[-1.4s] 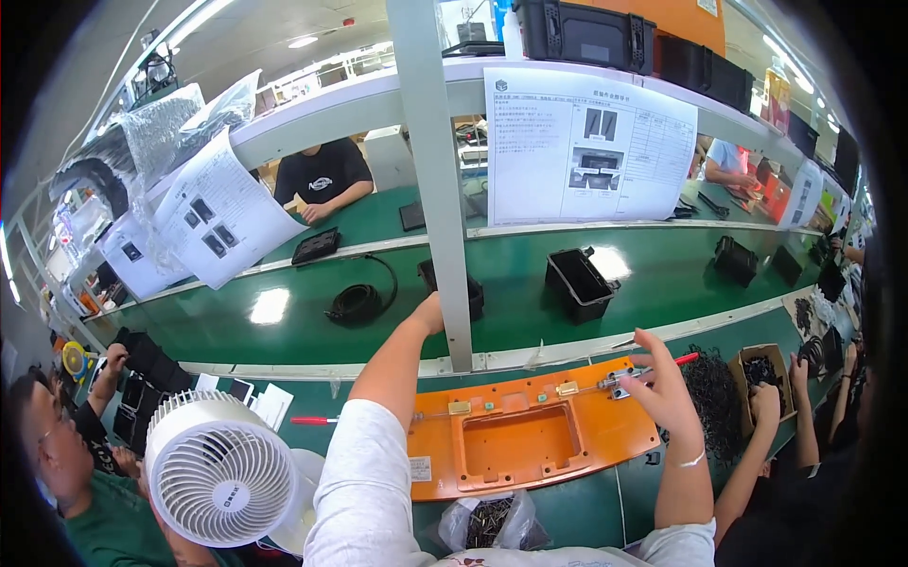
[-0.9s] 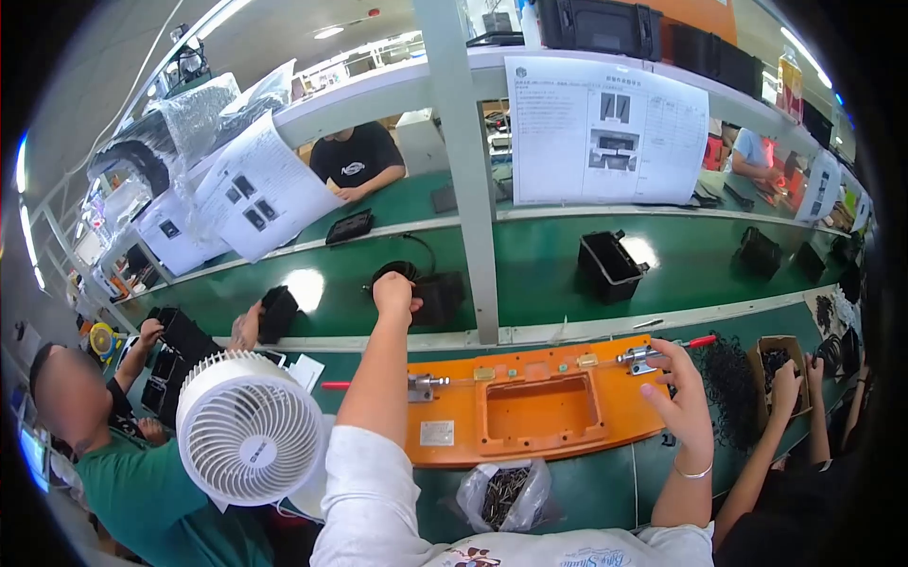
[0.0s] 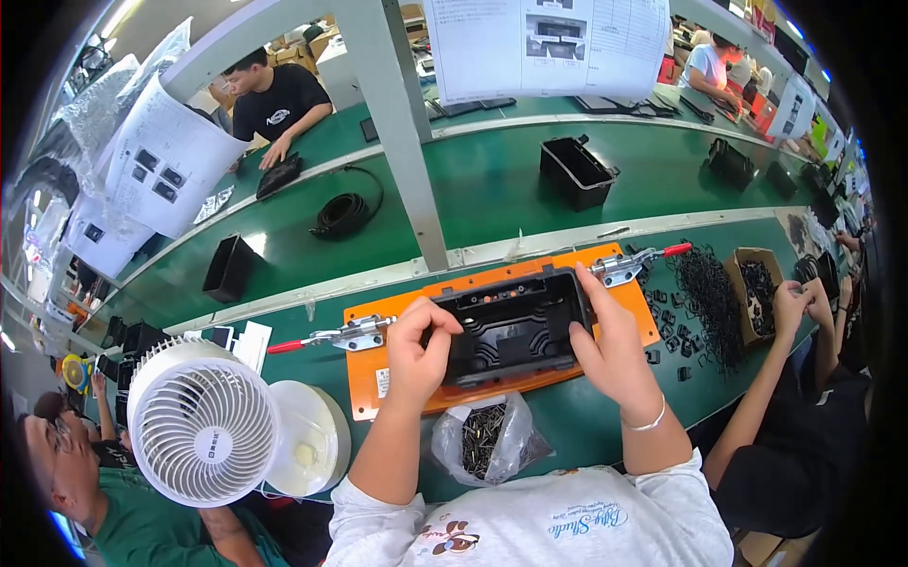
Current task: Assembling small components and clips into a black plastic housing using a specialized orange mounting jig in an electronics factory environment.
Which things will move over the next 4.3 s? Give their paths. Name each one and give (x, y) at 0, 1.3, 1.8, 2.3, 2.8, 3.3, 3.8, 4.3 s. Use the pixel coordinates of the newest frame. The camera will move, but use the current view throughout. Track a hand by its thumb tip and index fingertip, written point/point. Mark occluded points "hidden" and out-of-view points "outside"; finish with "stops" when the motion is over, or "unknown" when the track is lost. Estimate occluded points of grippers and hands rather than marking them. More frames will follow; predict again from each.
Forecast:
small black plastic clip: hidden hidden hidden hidden hidden (681, 318) (572, 348) (547, 354)
small black plastic clip: hidden hidden hidden hidden hidden hidden (552, 370) (481, 360)
thin metal pin: hidden hidden (425, 327) (440, 304) hidden hidden hidden hidden
left hand: (443, 328)/(451, 328) (469, 454)/(471, 445) (423, 334)/(419, 327) (427, 315)/(429, 305) (425, 335)/(428, 313) (455, 363)/(454, 338) (550, 385)/(543, 359) (479, 361)/(469, 339)
right hand: (579, 325)/(583, 266) (503, 434)/(501, 431) (565, 282)/(561, 268) (668, 351)/(683, 328) (656, 328)/(672, 308) (677, 320)/(680, 310) (595, 340)/(567, 335) (557, 343)/(531, 340)

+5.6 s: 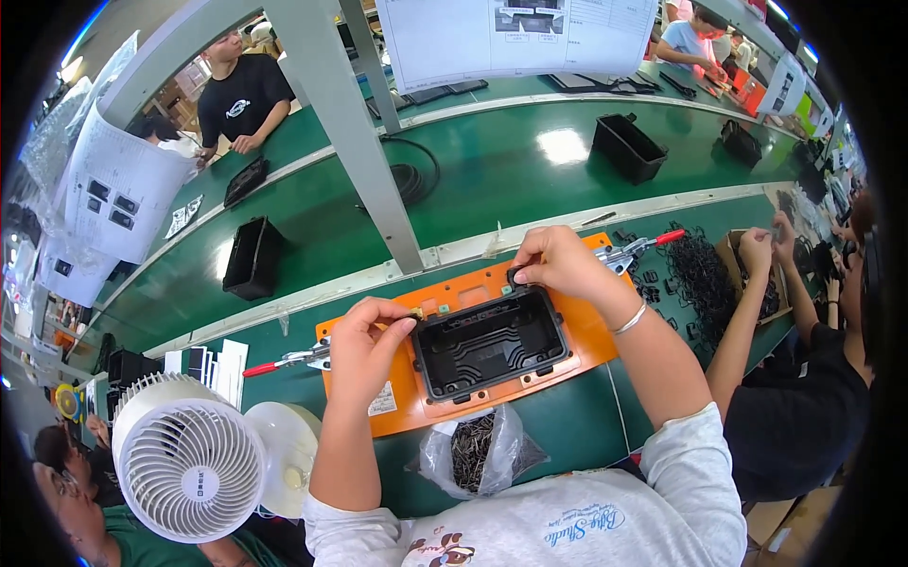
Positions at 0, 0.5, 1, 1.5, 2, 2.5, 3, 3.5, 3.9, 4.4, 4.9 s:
red-handled toggle clamp lever: (668, 237) (668, 237) (668, 237) (668, 237) (667, 236) (576, 251) (667, 236) stops
red-handled toggle clamp lever: (261, 370) (261, 370) (261, 370) (261, 370) (261, 370) (261, 370) (261, 370) (245, 350) (254, 352) stops
small black plastic clip: (414, 322) (433, 307) stops
left hand: (408, 323)/(404, 316) (430, 307)/(422, 301) (430, 302)/(417, 300) (423, 307)/(411, 286) (500, 314)/(473, 272) (498, 316)/(474, 273) (279, 375)/(282, 367) (231, 340)/(238, 340) (209, 326)/(234, 345) stops
right hand: (520, 280)/(520, 267) (522, 284)/(520, 271) (522, 279)/(523, 268) (521, 276)/(520, 244) (692, 223)/(677, 233) (561, 247)/(575, 247) (540, 231)/(542, 214) (438, 319)/(436, 296) (440, 328)/(438, 293) (433, 311)/(435, 293) (433, 311)/(439, 297)

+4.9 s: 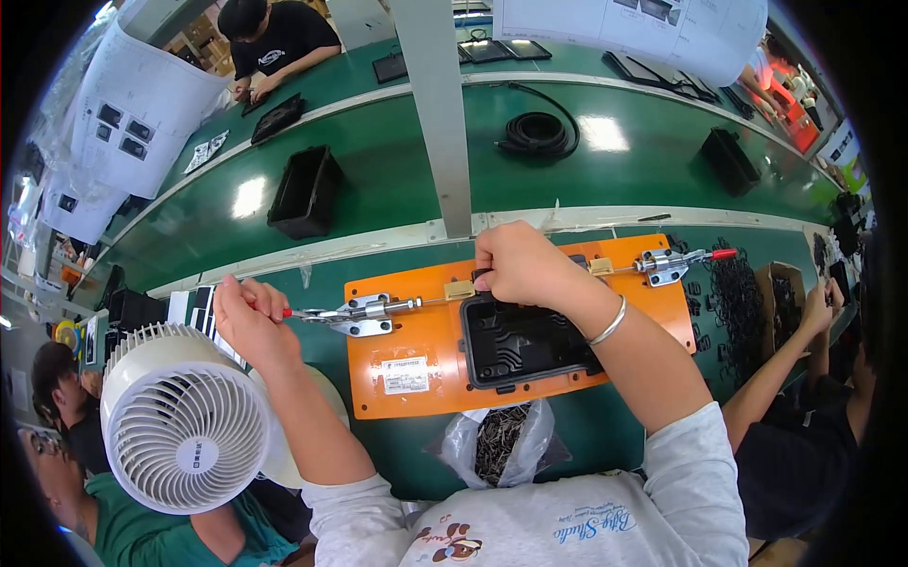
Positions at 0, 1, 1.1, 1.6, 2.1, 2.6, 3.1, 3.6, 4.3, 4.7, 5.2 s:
red-handled toggle clamp lever: (272, 309) (399, 287) (401, 286) (266, 310) (331, 287) (384, 289) (269, 304) (285, 320) (263, 325) (322, 296) (395, 290)
left hand: (225, 276)/(245, 300) (412, 267)/(399, 291) (417, 267)/(402, 289) (250, 264)/(268, 301) (350, 251)/(346, 288) (409, 263)/(397, 291) (269, 258)/(296, 283) (254, 310)/(258, 305) (215, 319)/(240, 317) (303, 260)/(316, 293) (411, 263)/(393, 295)
right hand: (480, 285)/(489, 271) (484, 311)/(485, 262) (485, 306)/(488, 262) (490, 283)/(497, 276) (488, 282)/(498, 270) (487, 285)/(495, 273) (491, 278)/(501, 273) (489, 279)/(501, 270) (472, 281)/(489, 272) stops

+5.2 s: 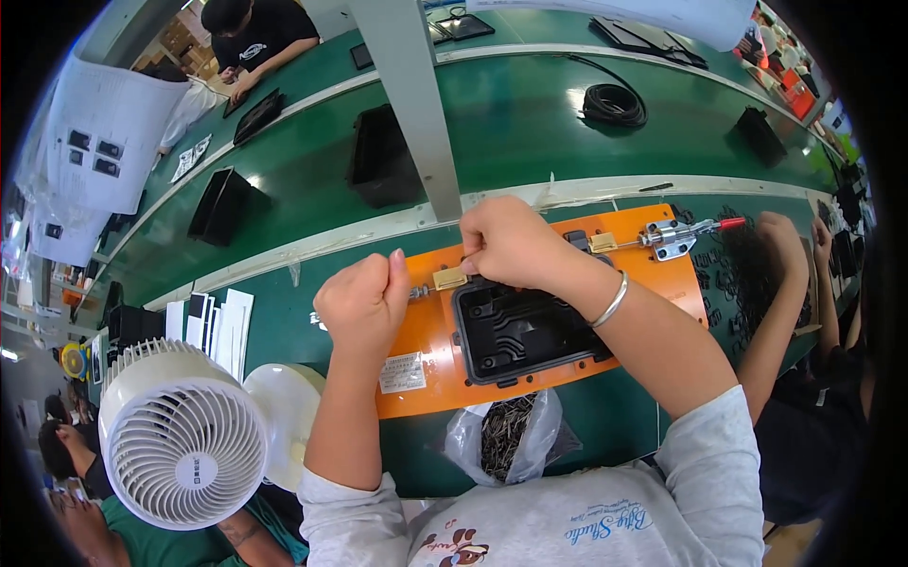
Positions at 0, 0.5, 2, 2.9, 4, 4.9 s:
black plastic housing: (528, 330) (528, 330) (574, 327) (604, 232) (632, 111) (632, 111)
black plastic housing: (383, 156) (383, 156) (383, 156) (383, 156) (536, 115) (533, 310)
red-handled toggle clamp lever: (376, 286) (265, 317) (264, 333) stops
left hand: (396, 253)/(380, 289) (242, 276)/(263, 286) (548, 404)/(520, 417) (444, 330)/(426, 335) (482, 319)/(430, 256) (504, 384)/(465, 316)
right hand: (465, 266)/(484, 258) (479, 265)/(495, 257) (641, 298)/(633, 269) (681, 203)/(697, 224) (502, 179)/(516, 170) (578, 355)/(579, 342)

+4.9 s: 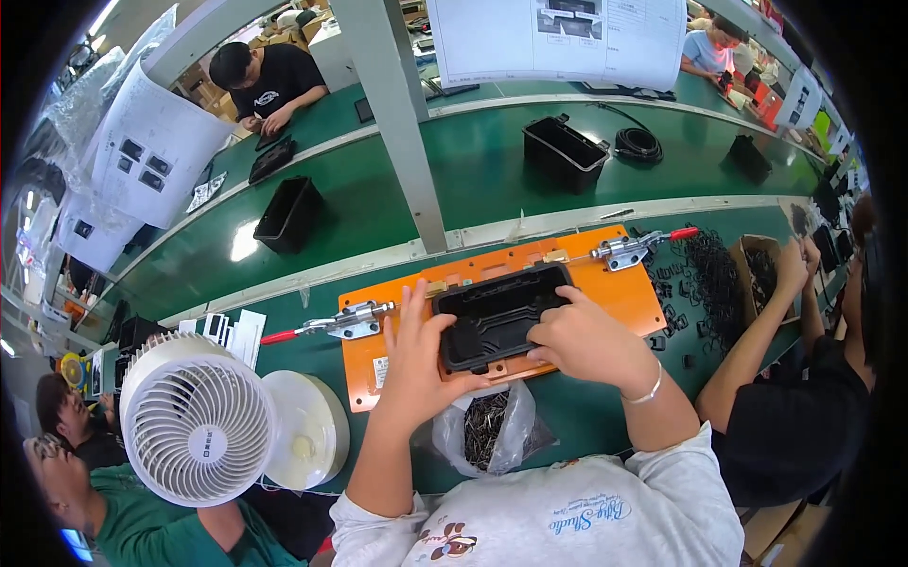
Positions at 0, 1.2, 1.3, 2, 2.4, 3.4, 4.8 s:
small black plastic clip: hidden hidden hidden hidden hidden (648, 255) (561, 351)
left hand: (483, 380)/(447, 319) (417, 308)/(423, 299) (417, 304)/(423, 296) (419, 304)/(426, 293) (417, 306)/(421, 296) (406, 304)/(407, 294) (486, 359)/(478, 334)
right hand: (545, 353)/(545, 342) (569, 268)/(566, 255) (572, 269)/(569, 255) (683, 321)/(696, 303) (650, 280)/(667, 258) (644, 253)/(649, 248) (566, 360)/(550, 347)

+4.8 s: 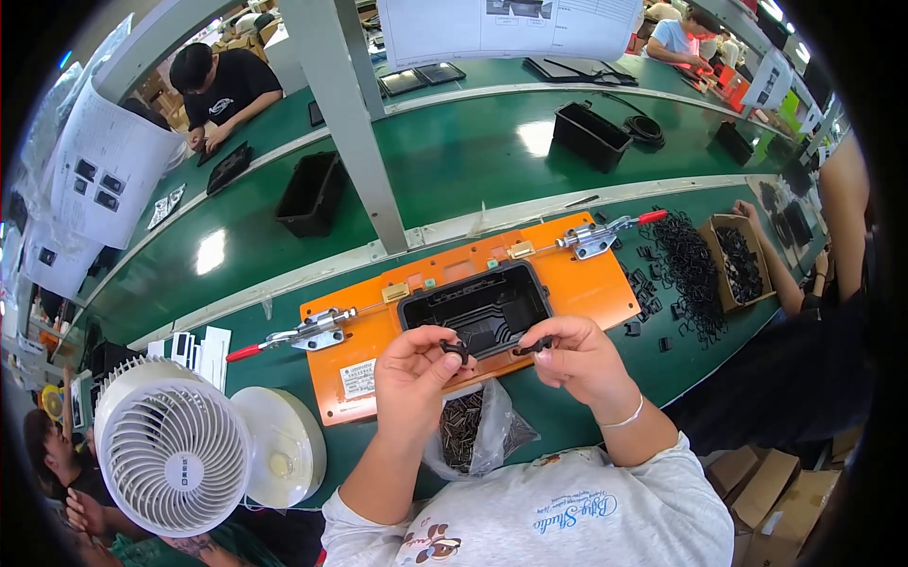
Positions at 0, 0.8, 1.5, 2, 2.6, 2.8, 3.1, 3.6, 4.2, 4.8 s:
red-handled toggle clamp lever: (650, 217) (650, 217) (650, 217) (650, 217) (650, 217) (650, 217) (650, 217) (648, 219) (558, 225) (652, 214)
small black plastic clip: (533, 346) (518, 368) (506, 251) (500, 250) (501, 253) (499, 252) (499, 252) (499, 252) (499, 252) hidden
small black plastic clip: (454, 350) (483, 378) (366, 336) (389, 295) (414, 281) (418, 281) (415, 280) hidden hidden (415, 283)
left hand: (456, 360)/(445, 334) (483, 385)/(490, 365) (367, 343)/(358, 317) (386, 302)/(384, 285) (413, 283)/(414, 272) (414, 280)/(413, 271) (411, 288)/(407, 276) (497, 290)/(463, 234) (498, 297)/(470, 250) (237, 352)/(239, 350)
right hand: (540, 355)/(522, 343) (530, 365)/(533, 341) (506, 248)/(502, 239) (499, 254)/(498, 242) (507, 253)/(510, 235) (538, 261)/(543, 237) (606, 254)/(615, 235) (666, 200)/(642, 210) (533, 220)/(555, 231) (445, 261)/(448, 239)

